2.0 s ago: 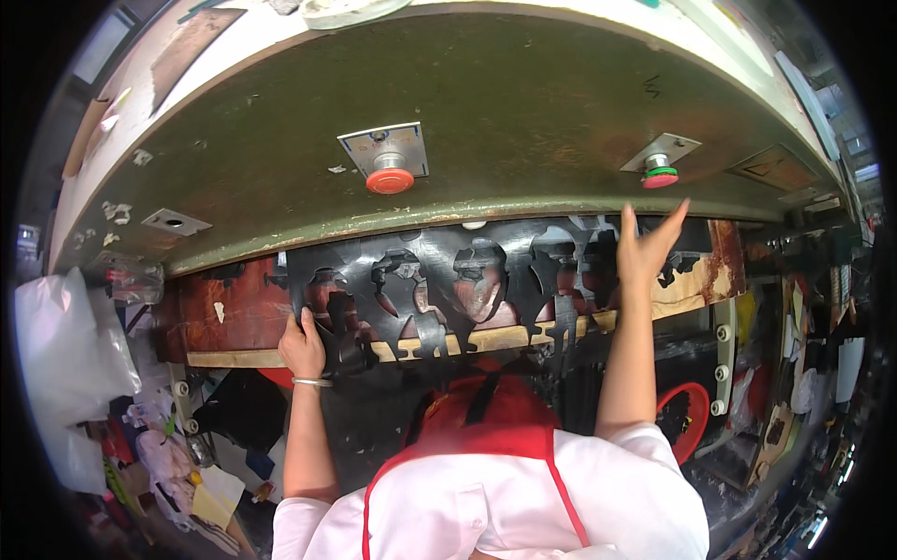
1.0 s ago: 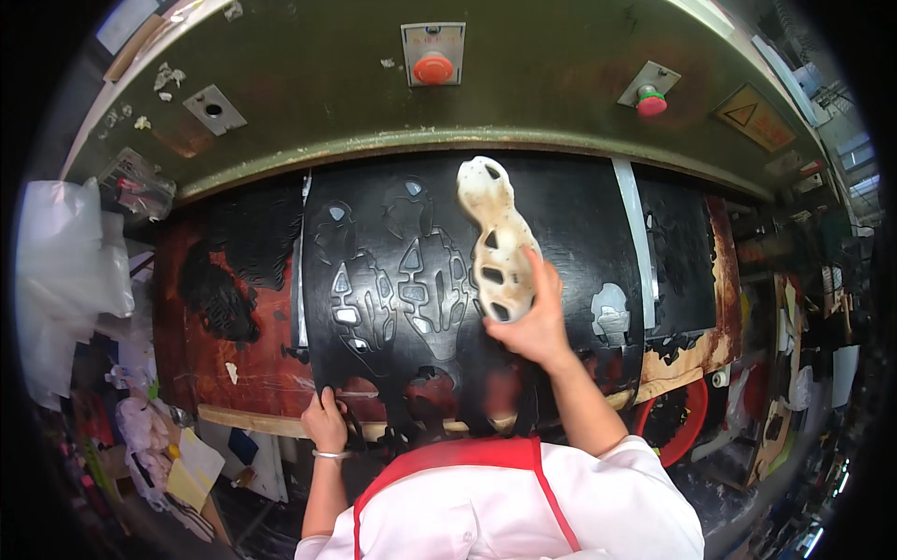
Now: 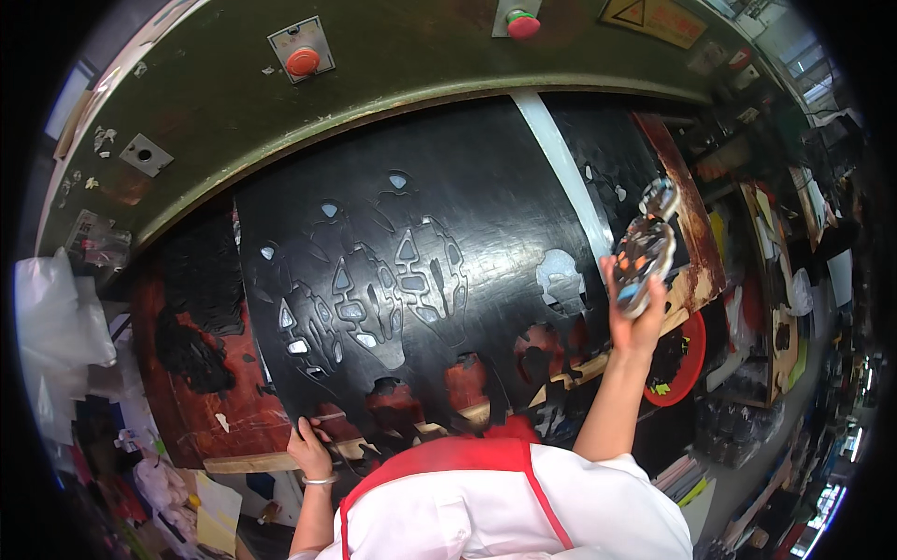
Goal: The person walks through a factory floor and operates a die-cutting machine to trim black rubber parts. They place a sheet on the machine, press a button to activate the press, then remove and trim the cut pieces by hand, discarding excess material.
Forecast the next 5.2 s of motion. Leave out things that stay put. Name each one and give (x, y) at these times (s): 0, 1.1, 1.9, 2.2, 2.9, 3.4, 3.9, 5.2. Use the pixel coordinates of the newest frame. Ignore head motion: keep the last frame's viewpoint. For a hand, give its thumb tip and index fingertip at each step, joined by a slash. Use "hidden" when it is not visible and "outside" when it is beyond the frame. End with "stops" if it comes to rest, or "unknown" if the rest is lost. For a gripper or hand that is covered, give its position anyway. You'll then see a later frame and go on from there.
cream sole-shaped cutting die: (646, 249) (451, 119) (451, 119) (451, 119) (524, 230) (619, 239) (678, 266) (662, 275)
large black rubber sheet: (421, 259) (404, 245) (397, 214) (405, 227) (417, 272) (417, 272) (417, 272) (429, 289)
red-brown wooden sliding board: (196, 350) (193, 307) (192, 249) (188, 276) (213, 398) stops
black rubber sole cutout: hidden hidden hidden hidden hidden (528, 264) (480, 232) (128, 112)
left hand: (299, 417)/(316, 424) (272, 332)/(285, 342) (252, 272)/(260, 290) (259, 338)/(267, 342) (354, 345)/(351, 336) (536, 351)/(543, 337) (431, 222)/(440, 225) (109, 91)/(114, 89)
right hand: (652, 273)/(640, 244) (537, 83)/(580, 73) (543, 159)/(542, 185) (578, 232)/(575, 251) (510, 294)/(548, 223) (644, 273)/(607, 239) (629, 293)/(647, 277) (522, 345)/(525, 356)

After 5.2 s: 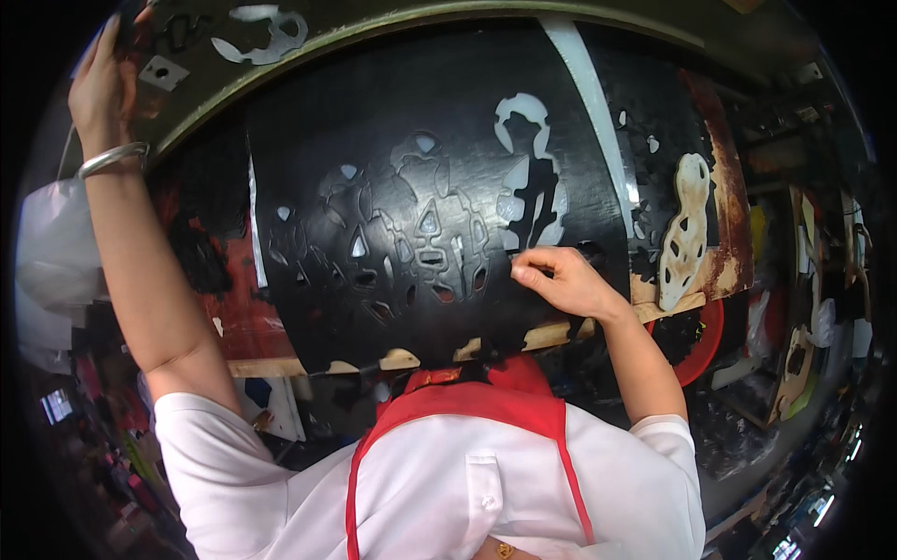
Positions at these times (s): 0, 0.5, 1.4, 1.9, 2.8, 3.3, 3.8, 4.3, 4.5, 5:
black rubber sole cutout: (442, 231) (441, 235) (441, 216) (168, 87) hidden hidden hidden hidden hidden hidden
black rubber sole cutout: (364, 245) (364, 245) (364, 245) (364, 245) (323, 252) (368, 243) (375, 245) (377, 245) (377, 243) (153, 166)
right hand: (516, 268)/(519, 281) (501, 226)/(504, 293) (430, 255)/(449, 264) (440, 310)/(450, 303) (371, 316)/(393, 308) (392, 271)/(403, 265) (415, 286)/(408, 284) (409, 292)/(406, 285) (398, 301)/(410, 294) (439, 277)/(449, 295)

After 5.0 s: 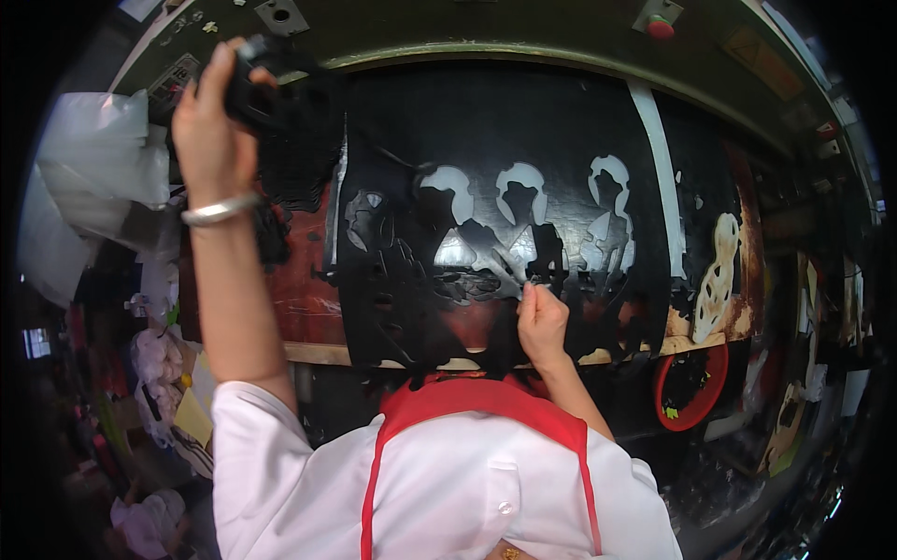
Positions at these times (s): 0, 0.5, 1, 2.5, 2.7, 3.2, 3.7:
large black rubber sheet: (505, 217) (487, 226) (477, 227) (479, 208) stops
black rubber sole cutout: (280, 91) (188, 133) hidden hidden hidden hidden hidden
black rubber sole cutout: (385, 259) (385, 259) (399, 273) (392, 228) (394, 229) (361, 238) (385, 232)
left hand: (229, 54)/(248, 47) (205, 55)/(220, 41) (415, 356)/(417, 341) (422, 259)/(432, 262) (419, 258)/(432, 258) (316, 230)/(332, 224) (393, 263)/(399, 253)
right hand: (522, 288)/(526, 306) (435, 340)/(456, 340) (447, 344)/(456, 352) (438, 264)/(448, 275) (447, 261)/(448, 275) (443, 276)/(451, 293) (409, 289)/(428, 295)

